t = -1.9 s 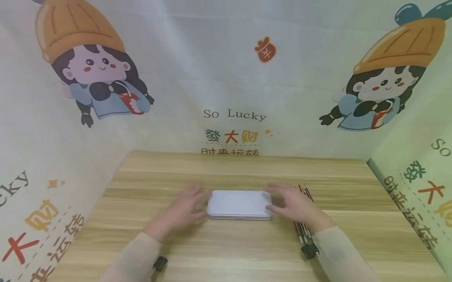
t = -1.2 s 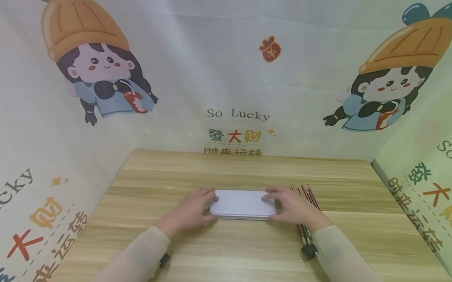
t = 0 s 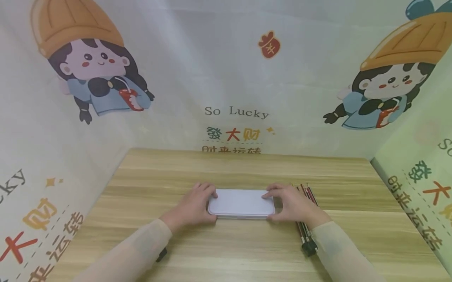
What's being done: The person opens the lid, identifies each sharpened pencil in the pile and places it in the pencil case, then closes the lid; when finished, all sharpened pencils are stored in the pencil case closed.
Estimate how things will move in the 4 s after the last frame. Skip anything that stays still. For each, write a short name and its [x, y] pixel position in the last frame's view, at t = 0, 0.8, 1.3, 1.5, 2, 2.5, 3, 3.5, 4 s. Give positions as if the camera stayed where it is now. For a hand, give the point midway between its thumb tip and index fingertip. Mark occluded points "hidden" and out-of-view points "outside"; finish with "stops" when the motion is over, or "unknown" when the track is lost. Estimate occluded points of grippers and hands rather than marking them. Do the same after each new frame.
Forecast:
right hand: [257, 203] [258, 202] [258, 203] [258, 202] [259, 201] [259, 198] [259, 195] [260, 189] [262, 179]

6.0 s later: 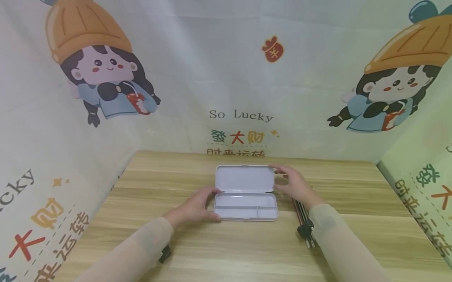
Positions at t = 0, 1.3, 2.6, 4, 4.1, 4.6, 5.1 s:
dark sharpened pencil: hidden [326, 214] [327, 216] [332, 212] [333, 212] [323, 208] [306, 207]
right hand: [263, 173] [295, 176] [308, 197] [311, 197] [311, 196] [302, 194] [288, 197]

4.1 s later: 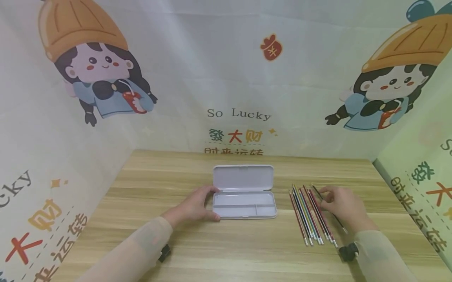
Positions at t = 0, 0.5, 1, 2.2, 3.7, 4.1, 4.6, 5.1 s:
dark sharpened pencil: [331, 210] [321, 207] [304, 206] [266, 197] [243, 202] stops
right hand: [309, 194] [300, 193] [286, 195] [252, 192] [233, 197] [235, 195] [254, 195] [270, 198]

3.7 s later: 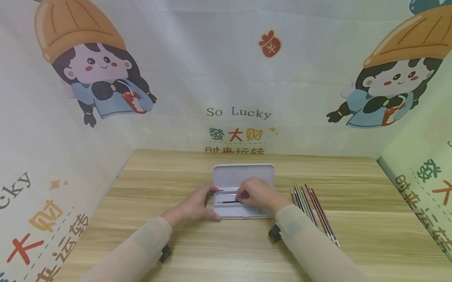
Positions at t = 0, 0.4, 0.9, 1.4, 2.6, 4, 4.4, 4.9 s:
right hand: [233, 196] [235, 195] [255, 195] [271, 197] [300, 200] [302, 201] [301, 200] [303, 196]

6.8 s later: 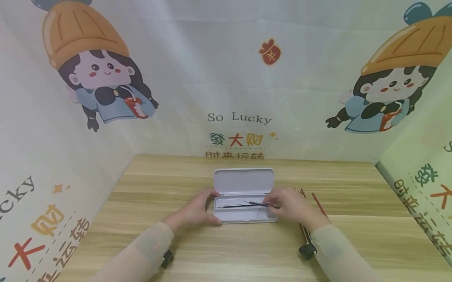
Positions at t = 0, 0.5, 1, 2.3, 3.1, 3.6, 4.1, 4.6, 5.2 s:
dark sharpened pencil: [272, 206] [261, 202] [251, 200] [247, 203] stops
right hand: [258, 201] [249, 198] [239, 197] [236, 198] [253, 198] [264, 199] [276, 202] [287, 204] [294, 206]

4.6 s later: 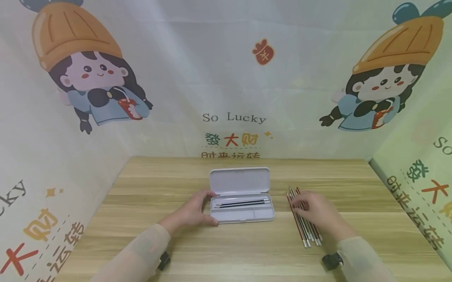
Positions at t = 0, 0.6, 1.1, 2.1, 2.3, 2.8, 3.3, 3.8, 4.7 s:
green striped pencil: hidden [306, 218] [306, 217] [307, 217] [307, 217] [310, 215] [304, 211] [294, 212] [274, 206]
right hand: [283, 202] [290, 204] [290, 203] [289, 202] [289, 203] [291, 202] [286, 200] [274, 201] [257, 199]

